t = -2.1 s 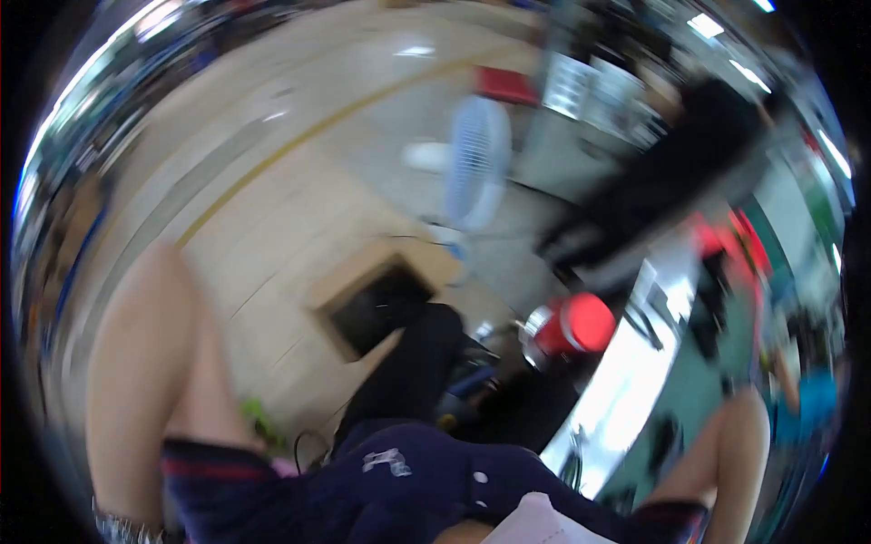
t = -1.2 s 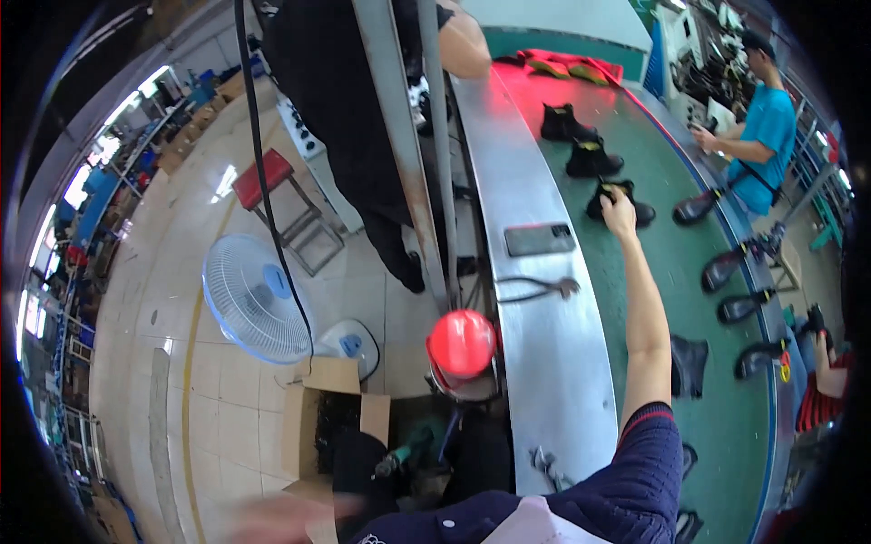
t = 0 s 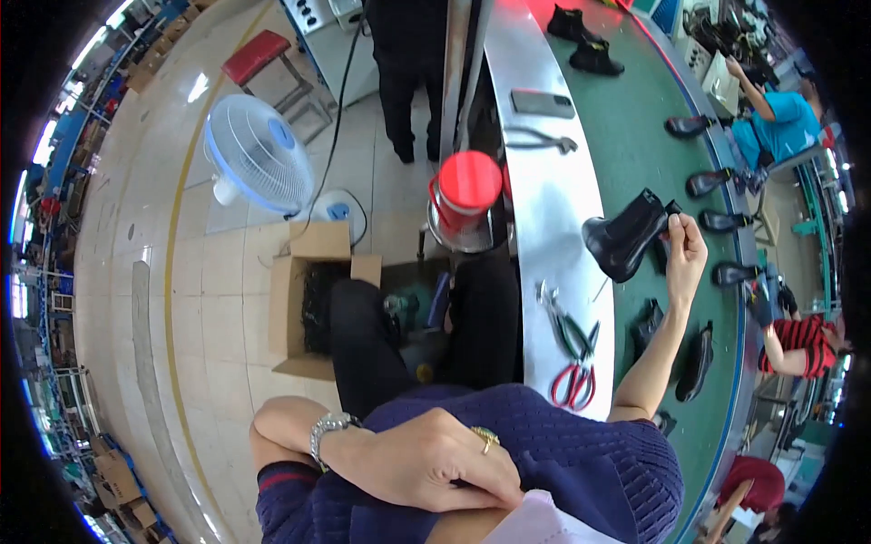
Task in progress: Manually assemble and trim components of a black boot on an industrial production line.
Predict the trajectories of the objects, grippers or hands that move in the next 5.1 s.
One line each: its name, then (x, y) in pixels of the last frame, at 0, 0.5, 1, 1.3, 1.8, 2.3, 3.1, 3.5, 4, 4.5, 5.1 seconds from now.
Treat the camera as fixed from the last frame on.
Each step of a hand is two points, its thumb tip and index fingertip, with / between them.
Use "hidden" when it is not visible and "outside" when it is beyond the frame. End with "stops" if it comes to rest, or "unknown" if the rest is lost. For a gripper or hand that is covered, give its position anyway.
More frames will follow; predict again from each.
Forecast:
black ankle boot: (626, 237) (573, 335) (572, 324) (567, 321) (573, 323) (568, 319) (507, 323) (441, 306) (350, 343) (400, 342) (408, 347)
green-handled lasting pliers: (562, 321) (562, 321) (562, 321) (562, 321) (562, 321) (562, 321) (562, 321) (560, 312) (557, 301) (437, 323) (409, 319)
black zip tie: (602, 288) (536, 391) (532, 378) (527, 375) (532, 376) (528, 371) (472, 379) (441, 383) (329, 335) (386, 308) (393, 311)
left hand: (494, 503)/(520, 496) (479, 380)/(485, 370) (448, 343)/(456, 331) outside outside outside (470, 372)/(491, 286) (444, 374)/(424, 279) (339, 344)/(340, 331) (388, 316)/(373, 290) (376, 286)/(383, 270)
right hand: (673, 215)/(667, 217) (631, 320)/(626, 323) (631, 307)/(626, 312) (624, 305)/(620, 308) (623, 308)/(621, 315) (619, 303)/(616, 313) (556, 310)/(558, 309) (482, 258)/(472, 243) (558, 317)/(568, 294) (439, 335)/(437, 296) (402, 325)/(405, 291)

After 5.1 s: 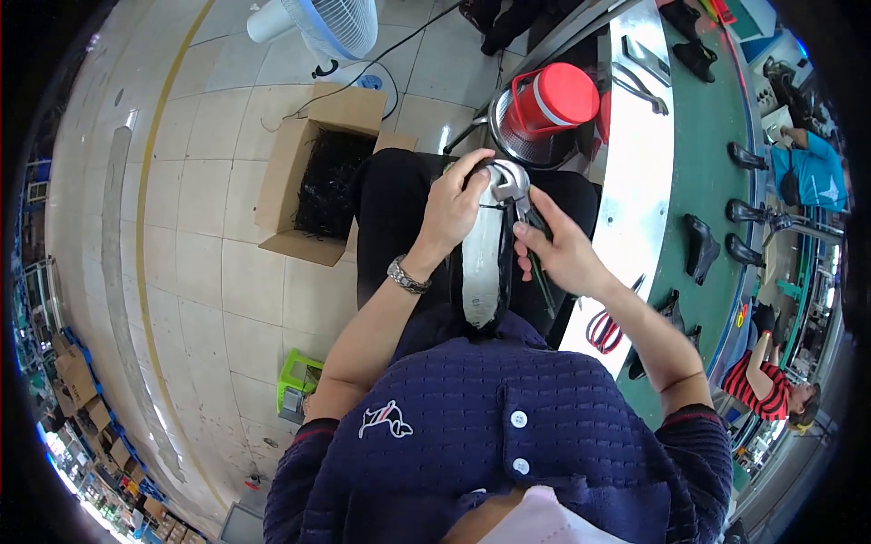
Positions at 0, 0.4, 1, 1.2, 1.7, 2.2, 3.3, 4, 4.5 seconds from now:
black ankle boot: (483, 252) (478, 253) (475, 248) (470, 245) (463, 240) (451, 236) (489, 237) (485, 233) (529, 193)
green-handled lasting pliers: (525, 224) (526, 214) (522, 155) (495, 167) (599, 216) (617, 241) stops
red-handled scissors: (611, 322) (611, 322) (611, 322) (611, 322) (611, 322) (619, 314) (584, 292) (636, 303) (667, 290)
black zip tie: (490, 207) (479, 208) (481, 203) (474, 199) (471, 197) (467, 195) (495, 194) (334, 158) hidden
left hand: (481, 173)/(487, 156) (479, 171)/(484, 155) (473, 174)/(477, 151) (470, 175)/(472, 150) (455, 207)/(444, 162) (449, 232)/(423, 245) (491, 222)/(478, 181) (320, 165)/(308, 145) (560, 211)/(560, 173)
right hand: (515, 228)/(516, 189) (526, 236)/(525, 188) (526, 198)/(529, 131) (519, 199)/(499, 143) (586, 216)/(611, 188) (603, 320)/(618, 322) (554, 304)/(551, 319) (618, 266)/(634, 263) (628, 233)/(618, 228)

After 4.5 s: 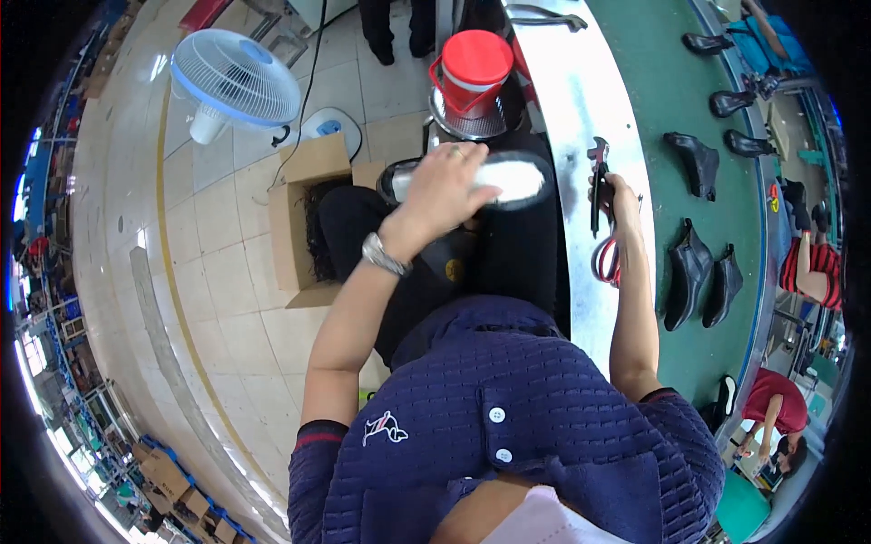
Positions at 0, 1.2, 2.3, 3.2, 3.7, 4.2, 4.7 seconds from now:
black ankle boot: (470, 182) (460, 167) (449, 160) (459, 147) (449, 151) (442, 163) (389, 211)
green-handled lasting pliers: (600, 184) (523, 120) (491, 109) (457, 118) (438, 125) (456, 131) (441, 214)
left hand: (496, 189)/(484, 150) (476, 189)/(471, 141) (481, 174)/(469, 139) (444, 175)/(436, 141) (430, 183)/(397, 129) (422, 197)/(384, 114) (360, 225)/(354, 218)
right hand: (603, 175)/(593, 174) (533, 158)/(519, 108) (506, 152)/(496, 102) (478, 160)/(463, 108) (460, 161)/(446, 109) (474, 157)/(461, 115) (461, 240)/(439, 193)

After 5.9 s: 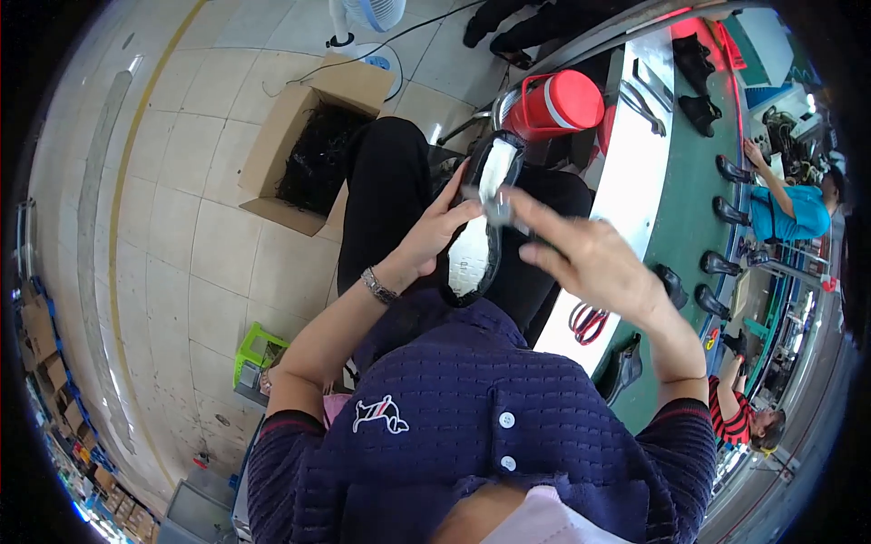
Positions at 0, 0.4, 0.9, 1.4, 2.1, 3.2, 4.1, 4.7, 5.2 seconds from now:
black ankle boot: (482, 220) (474, 218) (476, 217) (475, 216) (486, 216) (479, 210) (468, 217) (449, 213) (440, 218)
green-handled lasting pliers: (506, 212) (492, 169) (483, 198) (495, 230) (474, 237) (457, 216) (435, 312) (450, 228) (468, 160)
left hand: (488, 205)/(475, 167) (482, 205)/(471, 166) (478, 227)/(464, 162) (438, 205)/(456, 177) (468, 235)/(452, 187) (448, 232)/(443, 193) (463, 285)/(460, 257) (463, 291)/(461, 249) (475, 233)/(452, 180)
right hand: (527, 250)/(512, 184) (515, 197)/(499, 141) (503, 225)/(484, 169) (521, 259)/(490, 208) (510, 279)/(472, 226) (503, 247)/(462, 198) (487, 298)/(430, 282) (492, 250)/(468, 200) (506, 192)/(482, 137)

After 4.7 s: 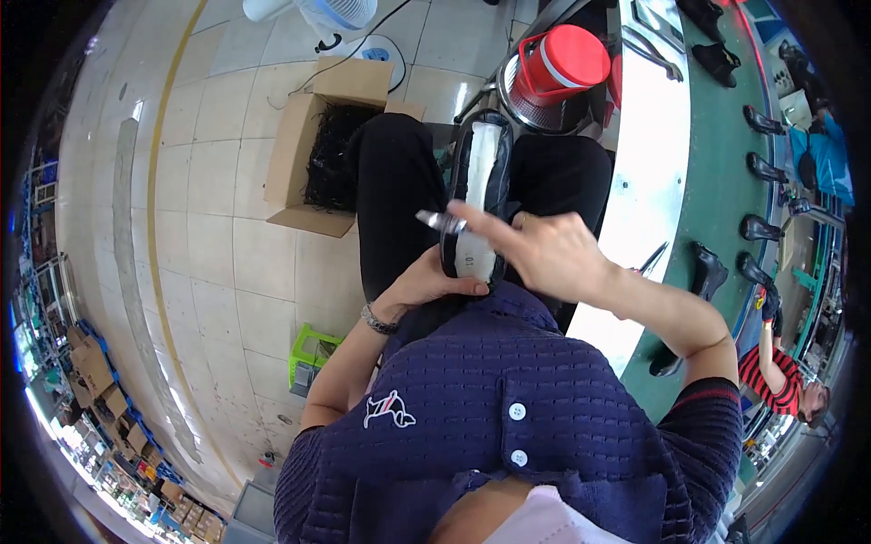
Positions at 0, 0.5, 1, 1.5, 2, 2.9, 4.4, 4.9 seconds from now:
black ankle boot: (478, 197) (469, 205) (474, 204) (480, 203) (474, 198) (478, 169) (724, 200) (724, 200)
black ankle boot: (716, 61) (716, 61) (716, 61) (716, 61) (716, 61) (716, 61) (723, 79) (743, 157)
green-handled lasting pliers: (456, 226) (466, 152) (509, 220) (512, 226) (514, 152) (637, 226) stops
left hand: (483, 287)/(479, 241) (484, 227)/(459, 171) (490, 253)/(467, 172) (467, 196)/(464, 165) (488, 192)/(476, 162) (510, 244)/(500, 161) (492, 63)/(493, 43) unknown
right hand: (501, 244)/(463, 198) (506, 180)/(464, 129) (528, 244)/(511, 186) (531, 254)/(521, 197) (532, 191)/(524, 134) (536, 271)/(563, 192) (715, 77)/(716, 83) (779, 149)/(775, 150)

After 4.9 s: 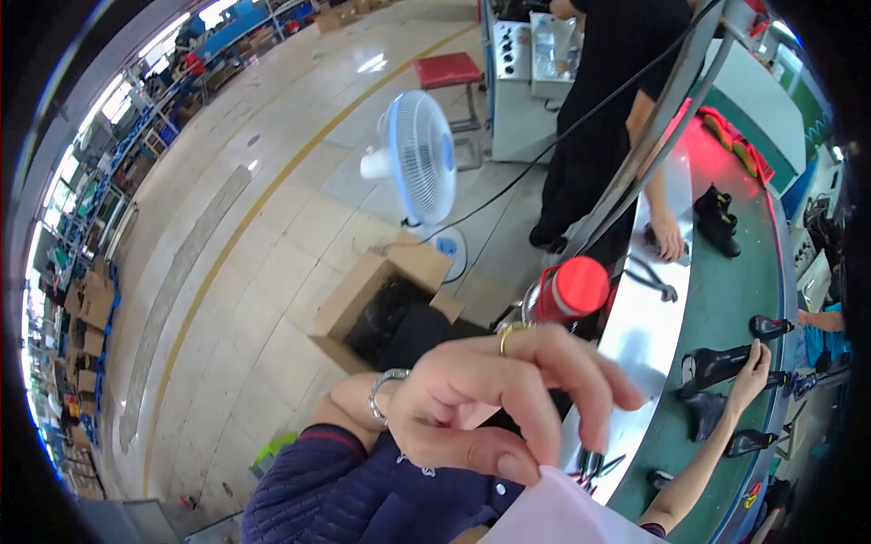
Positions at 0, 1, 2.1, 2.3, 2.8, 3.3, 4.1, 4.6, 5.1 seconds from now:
black ankle boot: (716, 367) hidden (445, 378) (440, 373) (436, 364) (439, 363) (438, 365) (440, 371) (454, 379)
green-handled lasting pliers: (588, 465) hidden (489, 376) (486, 366) (492, 370) (497, 365) (484, 338) (552, 355) (600, 411)
right hand: (757, 345)/(755, 347) (573, 349)/(581, 333) (485, 382)/(491, 358) (482, 368)/(490, 348) (484, 379)/(497, 351) (493, 390)/(503, 357) (492, 358)/(498, 311) (530, 380)/(555, 349) (598, 458)/(618, 457)

